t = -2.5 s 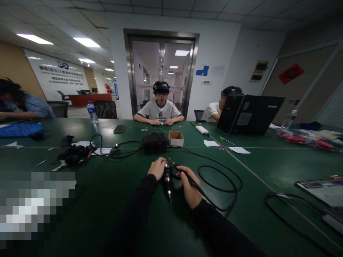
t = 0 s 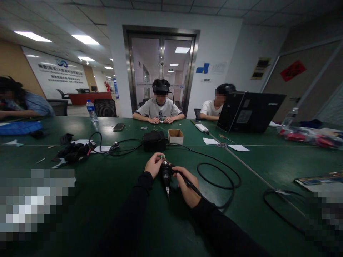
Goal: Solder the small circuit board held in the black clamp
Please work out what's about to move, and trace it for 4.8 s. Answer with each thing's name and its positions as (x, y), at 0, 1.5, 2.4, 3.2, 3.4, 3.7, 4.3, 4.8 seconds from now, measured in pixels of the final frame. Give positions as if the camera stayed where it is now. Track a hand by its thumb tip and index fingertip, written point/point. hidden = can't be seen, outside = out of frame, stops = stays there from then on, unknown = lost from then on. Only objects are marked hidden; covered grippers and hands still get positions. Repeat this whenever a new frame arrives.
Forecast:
right hand: (177, 174)/(172, 170) (178, 173)/(173, 170) (178, 174)/(173, 170) (179, 173)/(174, 170) (179, 173)/(174, 171) (181, 171)/(176, 169) (184, 168)/(179, 167) (184, 168)/(179, 167)

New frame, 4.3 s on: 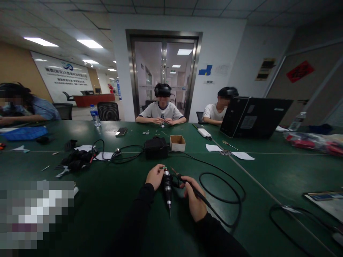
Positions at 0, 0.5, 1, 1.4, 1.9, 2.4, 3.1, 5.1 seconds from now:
black corded soldering iron: (189, 186) (190, 186) (191, 186) (191, 184) stops
left hand: (163, 170)/(165, 168) (161, 171)/(164, 168) (161, 172)/(166, 174) (164, 169)/(166, 175) (170, 170)/(167, 174) (170, 170)/(167, 173) (175, 184)/(168, 173) unknown

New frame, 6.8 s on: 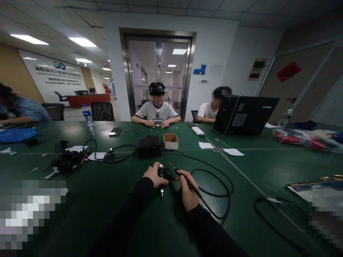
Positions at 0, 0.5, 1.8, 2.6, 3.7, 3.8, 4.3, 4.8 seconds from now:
black corded soldering iron: (185, 178) (183, 178) (174, 179) stops
left hand: (167, 183)/(161, 166) (157, 160)/(160, 165) (158, 162)/(158, 159) stops
right hand: (181, 175)/(177, 172) (180, 175)/(177, 173) (169, 178)/(165, 174) stops

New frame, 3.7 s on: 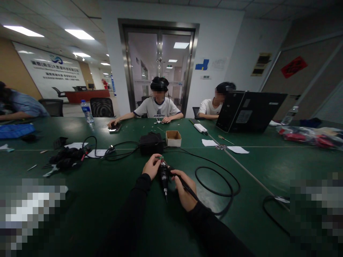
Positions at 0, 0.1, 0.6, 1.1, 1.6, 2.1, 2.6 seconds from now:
black corded soldering iron: (181, 180) (181, 180) (180, 179) (182, 179) (183, 177) (188, 176) (187, 175)
right hand: (176, 177)/(171, 174) (176, 177)/(171, 174) (176, 176)/(171, 173) (176, 176)/(171, 173) (180, 174)/(175, 171) (183, 171)/(178, 169) (183, 171)/(178, 168)

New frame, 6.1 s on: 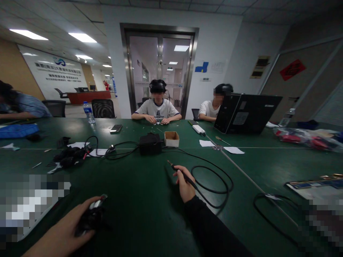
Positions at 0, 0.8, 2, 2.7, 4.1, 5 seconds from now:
black electric screwdriver with small circuit board: (90, 218) (164, 175) stops
left hand: (98, 223)/(103, 196) (168, 174)/(162, 158) (161, 160)/(164, 162) (160, 160)/(161, 157) stops
right hand: (178, 170)/(174, 168) (179, 169)/(175, 166) (178, 170)/(174, 167) (177, 170)/(173, 167) (172, 173)/(168, 171) (173, 174)/(168, 171)

